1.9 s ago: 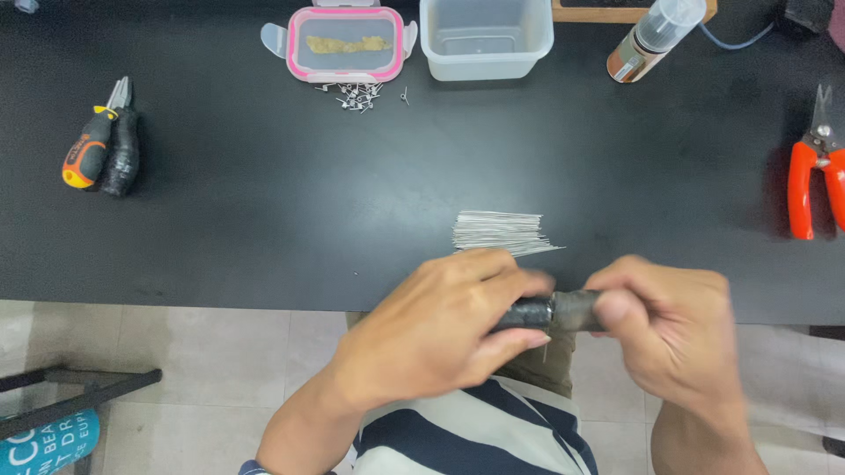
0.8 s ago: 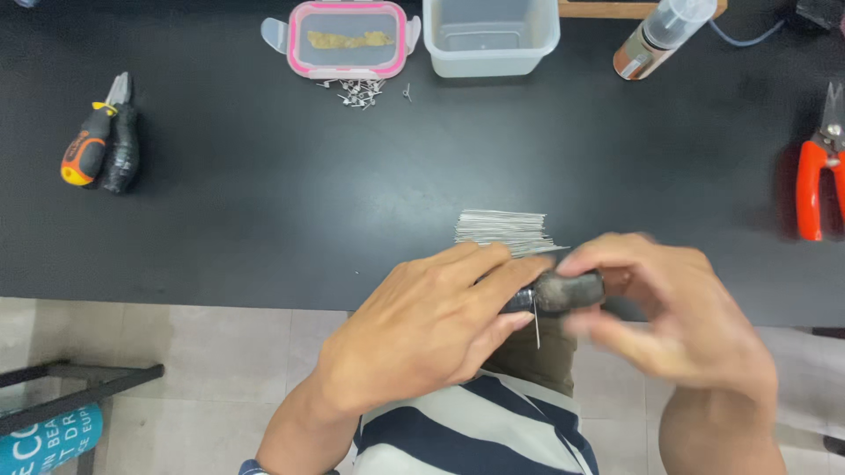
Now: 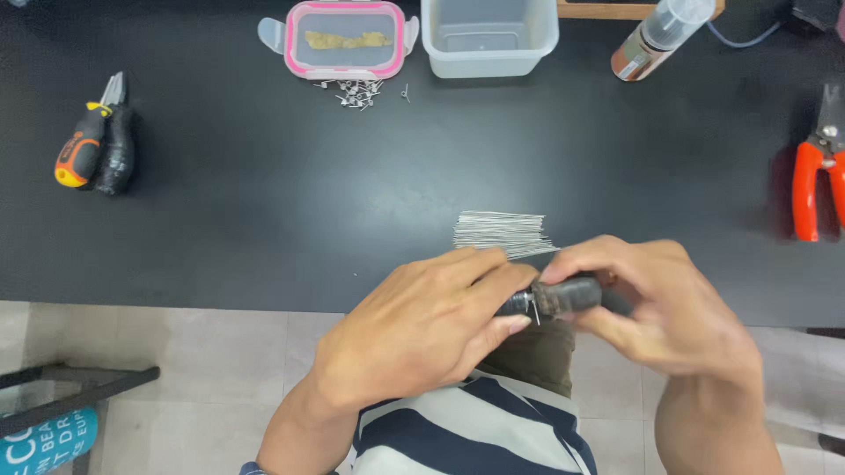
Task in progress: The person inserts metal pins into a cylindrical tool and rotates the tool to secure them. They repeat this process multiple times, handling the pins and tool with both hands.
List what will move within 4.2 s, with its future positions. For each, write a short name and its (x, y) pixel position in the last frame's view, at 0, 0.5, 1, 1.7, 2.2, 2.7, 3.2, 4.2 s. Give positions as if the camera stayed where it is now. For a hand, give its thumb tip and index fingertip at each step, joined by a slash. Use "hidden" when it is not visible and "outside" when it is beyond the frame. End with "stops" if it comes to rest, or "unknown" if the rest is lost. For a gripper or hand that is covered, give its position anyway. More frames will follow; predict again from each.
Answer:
black tape-wrapped tool with metal rod: (506, 305) (476, 301) (458, 279) (356, 218) (406, 246) (423, 278) (467, 331) (471, 329)
worn gray-brown cylindrical winding tool: (569, 296) (605, 283) (600, 250) (586, 263) (584, 261) (667, 266) (641, 291) (640, 291)
thin metal pin: (536, 309) (512, 297) (500, 272) hidden hidden hidden hidden hidden
thin metal pin: hidden hidden hidden hidden hidden (547, 275) (531, 331) (530, 329)
left hand: (519, 319)/(526, 289) (508, 333)/(516, 245) (485, 288)/(492, 267) (380, 230)/(366, 131) (440, 264)/(453, 207) (457, 302)/(477, 262) (498, 373)/(541, 314) (499, 366)/(536, 321)
right hand: (564, 304)/(552, 277) (593, 309)/(617, 259) (556, 233)/(563, 232) (536, 247)/(534, 243) (535, 243)/(532, 242) (581, 258)/(589, 257) (564, 295)/(562, 295) (561, 288)/(563, 290)

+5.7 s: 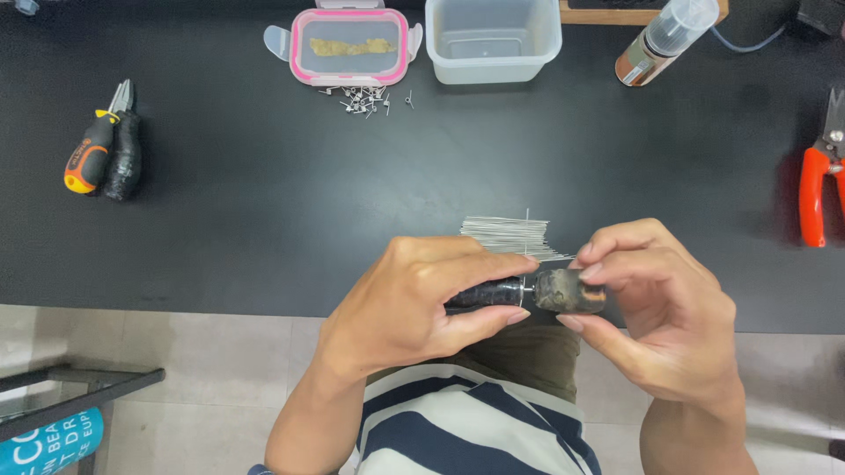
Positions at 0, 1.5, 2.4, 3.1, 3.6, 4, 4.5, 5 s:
black tape-wrapped tool with metal rod: (486, 293) (508, 303) (504, 308) (475, 294) (444, 276) (341, 199) (415, 256) (459, 310)
worn gray-brown cylindrical winding tool: (570, 292) (567, 290) (564, 297) (610, 248) (596, 260) (592, 266) (613, 258) (682, 273)
thin metal pin: (526, 257) (530, 302) (533, 311) (512, 289) (486, 272) hidden hidden hidden
left hand: (521, 314)/(530, 266) (513, 315)/(543, 275) (520, 324)/(516, 291) (504, 313)/(516, 241) (469, 287)/(476, 261) (357, 209)/(341, 118) (450, 273)/(459, 235) (487, 340)/(525, 294)
right hand: (564, 315)/(590, 279) (609, 250)/(610, 314) (558, 337)/(560, 272) (567, 244)/(570, 229) (548, 250)/(552, 238) (535, 263)/(541, 244) (552, 240)/(554, 244) (606, 289)/(612, 286)

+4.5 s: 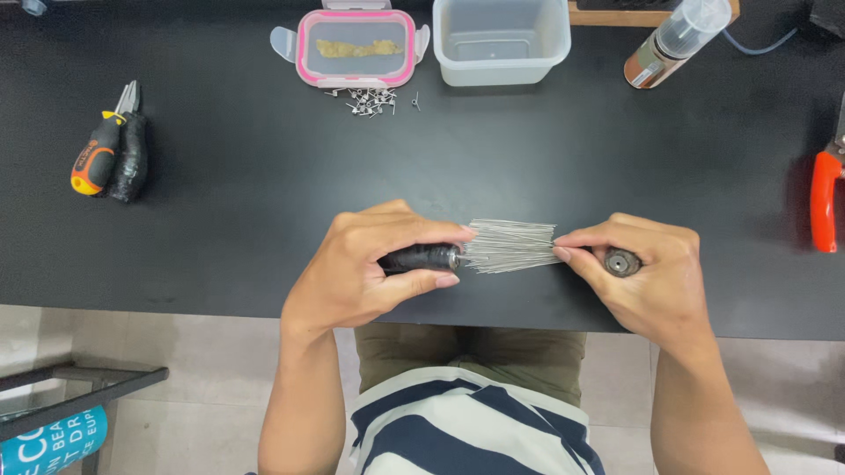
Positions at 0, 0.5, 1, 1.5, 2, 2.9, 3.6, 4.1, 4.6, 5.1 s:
black tape-wrapped tool with metal rod: (420, 259) (465, 314) (479, 335) (483, 339) (482, 337) (488, 297) (497, 300) (528, 326) (519, 311) (515, 308)
worn gray-brown cylindrical winding tool: (621, 261) (692, 278) (654, 277) (648, 277) (644, 277) (597, 300) (577, 302) (590, 320) (578, 297) (577, 296)
thin metal pin: hidden (573, 328) (553, 327) (550, 324) (546, 325) (539, 258) (533, 268) (567, 365) (547, 340) (550, 330)
left hand: (455, 276)/(465, 238) (494, 345)/(532, 299) (506, 370)/(551, 326) (511, 374)/(546, 337) (510, 371)/(544, 335) (530, 331)/(537, 272) (535, 324)/(537, 273) (540, 341)/(567, 293) (528, 323)/(549, 277) (531, 325)/(557, 237)
right hand: (558, 243)/(560, 247) (614, 294)/(620, 290) (580, 294)/(584, 291) (576, 293)/(579, 292) (569, 290)/(575, 292) (579, 326)/(612, 294) (567, 319)/(601, 289) (632, 288)/(602, 341) (596, 347)/(575, 249) (571, 326)/(564, 278)

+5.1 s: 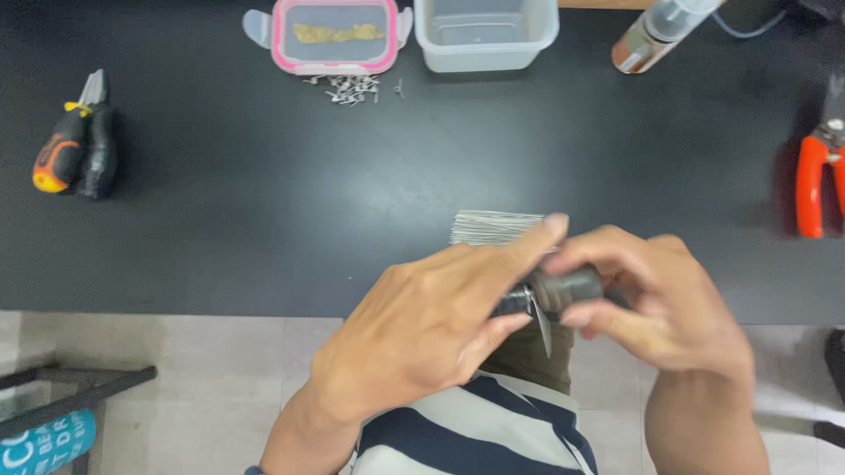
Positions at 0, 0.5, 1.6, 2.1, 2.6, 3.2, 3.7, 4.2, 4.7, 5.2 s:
black tape-wrapped tool with metal rod: (506, 302) (507, 297) (464, 286) (385, 226) (389, 234) (469, 333) (475, 337) (475, 333) (483, 303) (486, 301)
worn gray-brown cylindrical winding tool: (569, 288) (565, 282) (600, 257) (591, 261) (607, 259) (670, 299) (650, 289) (630, 272) (592, 306) (572, 301)
thin metal pin: (541, 323) (527, 294) (499, 284) hidden hidden hidden hidden hidden hidden hidden
thin metal pin: hidden hidden hidden hidden hidden (545, 348) (539, 336) (547, 304) (535, 263) (528, 258)
left hand: (522, 319)/(549, 228) (513, 313)/(538, 266) (491, 297)/(493, 275) (413, 240)/(412, 212) (426, 250)/(431, 179) (497, 370)/(551, 308) (504, 376)/(547, 328) (510, 361)/(540, 327) (523, 336)/(532, 276) (522, 319)/(528, 270)
right hand: (563, 319)/(556, 270) (613, 247)/(610, 308) (549, 246)/(553, 231) (532, 262)/(538, 231) (550, 238)/(549, 240) (586, 315)/(583, 308) (573, 295)/(572, 294) (581, 321)/(586, 237) (575, 336)/(609, 287) (557, 319)/(591, 289)

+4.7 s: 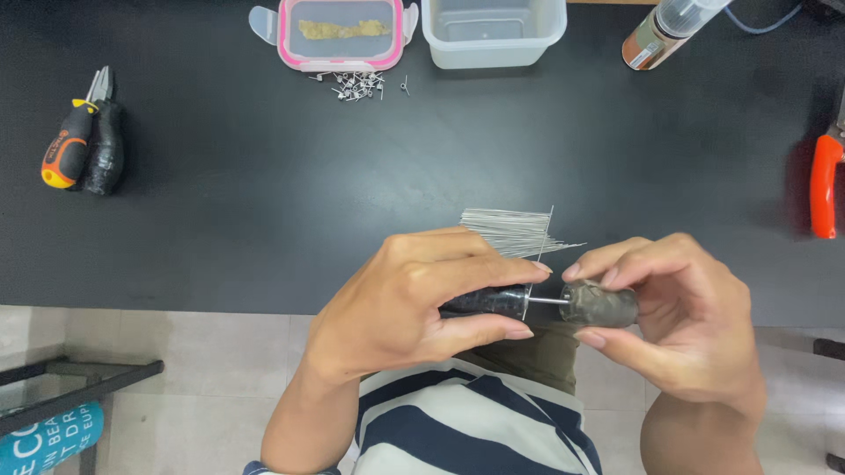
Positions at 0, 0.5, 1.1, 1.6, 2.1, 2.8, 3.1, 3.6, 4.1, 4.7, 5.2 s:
black tape-wrapped tool with metal rod: (487, 302) (490, 299) (511, 315) (507, 305) (512, 299) (509, 297) (503, 297) (477, 298) (446, 270) (363, 223) (417, 261)
worn gray-brown cylindrical winding tool: (598, 305) (578, 300) (586, 313) (594, 303) (574, 283) (570, 282) (565, 286) (628, 248) (603, 251) (598, 259) (658, 257)
thin metal pin: (540, 261) (533, 257) (543, 316) (527, 277) (540, 318) (529, 296) (529, 288) (516, 293) (489, 264) hidden hidden
left hand: (527, 335)/(537, 275) (527, 318)/(533, 268) (535, 335)/(537, 294) (530, 310)/(571, 296) (525, 312)/(534, 271) (514, 313)/(539, 264) (515, 313)/(549, 217) (511, 323)/(523, 248) (474, 282)/(479, 250) (394, 234)/(368, 125) (451, 283)/(469, 233)
right hand: (580, 336)/(615, 287) (561, 318)/(597, 288) (597, 331)/(595, 298) (647, 269)/(596, 331) (595, 349)/(584, 246) (620, 297)/(547, 240) (587, 264)/(610, 304) (605, 263)/(628, 222) (558, 233)/(565, 234) (543, 240)/(543, 240) (580, 239)/(582, 244)

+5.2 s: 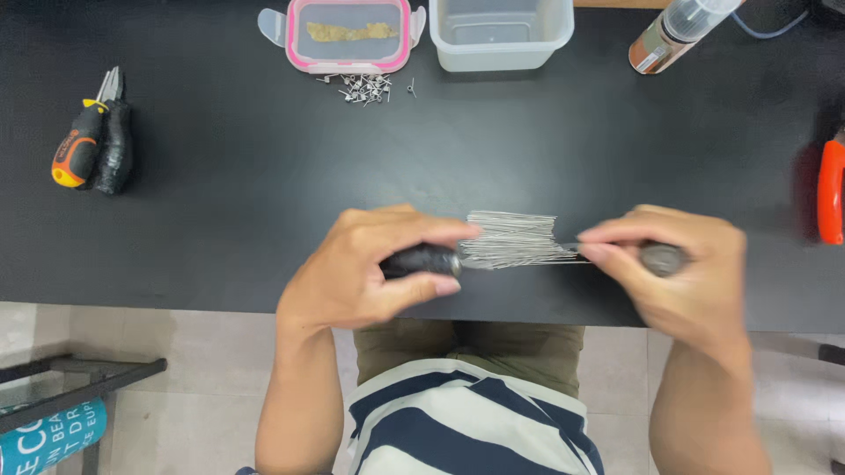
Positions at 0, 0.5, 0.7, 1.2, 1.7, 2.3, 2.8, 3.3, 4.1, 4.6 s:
black tape-wrapped tool with metal rod: (420, 261) (480, 343) (481, 344) (486, 344) (485, 336) (492, 312) (503, 313) (534, 328) (523, 320) (527, 311)
worn gray-brown cylindrical winding tool: (661, 259) (661, 312) (659, 309) (658, 309) (641, 289) (600, 312) (591, 311) (600, 320) (588, 309) (588, 297)
thin metal pin: (541, 251) (542, 353) (541, 351) (546, 344) (561, 303) (544, 268) (544, 275) (575, 364) (555, 344) (548, 307)
left hand: (454, 283)/(472, 233) (508, 381)/(561, 321) (511, 379)/(557, 329) (515, 382)/(551, 343) (519, 362)/(551, 329) (530, 333)/(546, 284) (533, 335)/(549, 280) (543, 340)/(568, 286) (531, 335)/(560, 281) (524, 332)/(574, 265)
right hand: (583, 240)/(585, 245) (578, 312)/(576, 313) (577, 312)/(573, 308) (575, 311)/(573, 310) (588, 335)/(594, 250) (578, 337)/(611, 316) (577, 333)/(621, 302) (598, 388)/(612, 279) (587, 337)/(583, 290) (632, 267)/(622, 320)

